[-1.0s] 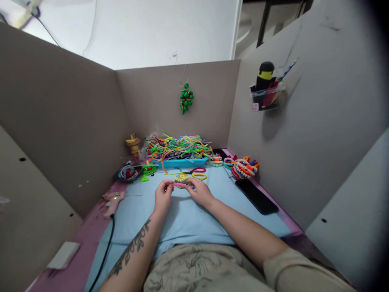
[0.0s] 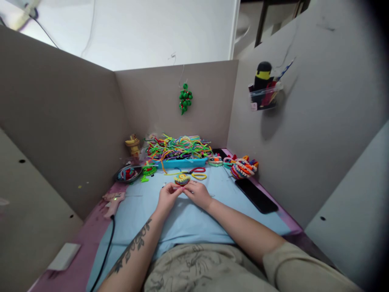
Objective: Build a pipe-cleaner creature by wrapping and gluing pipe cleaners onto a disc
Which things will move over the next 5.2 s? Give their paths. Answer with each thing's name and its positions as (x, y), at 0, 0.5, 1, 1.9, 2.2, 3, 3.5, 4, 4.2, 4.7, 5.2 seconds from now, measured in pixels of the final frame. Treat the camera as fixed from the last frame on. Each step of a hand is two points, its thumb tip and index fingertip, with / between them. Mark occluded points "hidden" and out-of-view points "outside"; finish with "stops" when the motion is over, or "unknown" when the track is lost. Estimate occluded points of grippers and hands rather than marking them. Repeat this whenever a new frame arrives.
left hand: (183, 188)/(180, 188) (179, 186)/(177, 184) (176, 184)/(175, 183) (175, 183)/(176, 184) (172, 183)/(173, 182) (175, 184)/(175, 185) (173, 182)/(176, 186) (172, 183)/(174, 183) (174, 183)/(174, 180) (175, 183)/(176, 183) (174, 184)/(173, 183)
right hand: (184, 189)/(182, 191) (184, 189)/(182, 182) (190, 183)/(188, 185) (189, 186)/(190, 187) (186, 189)/(184, 186) (189, 183)/(190, 186) (189, 185)/(190, 188) (186, 189)/(184, 189) (188, 185)/(187, 187) (189, 185)/(190, 187) (187, 190)/(186, 188)

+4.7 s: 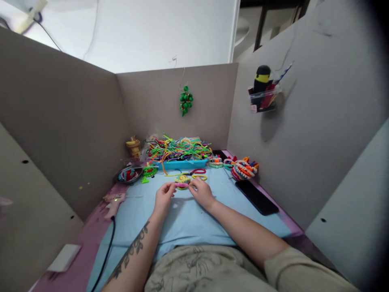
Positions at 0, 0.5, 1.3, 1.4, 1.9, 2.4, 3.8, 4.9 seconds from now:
pink pipe cleaner: (181, 186) (180, 188) (181, 186) (182, 186) (181, 186) (181, 185) (164, 181) (180, 185)
left hand: (175, 184)/(176, 184) (174, 186)/(173, 184) (176, 185)/(175, 184) (176, 185)/(176, 185) (175, 185)/(176, 186) (175, 184)/(176, 186) (162, 180)/(162, 179) (176, 187)/(176, 184)
right hand: (190, 186)/(190, 188) (187, 191)/(186, 189) (188, 186)/(186, 189) (189, 185)/(186, 188) (188, 186)/(186, 187) (188, 186)/(186, 187) (185, 190)/(183, 192) (188, 186)/(185, 188)

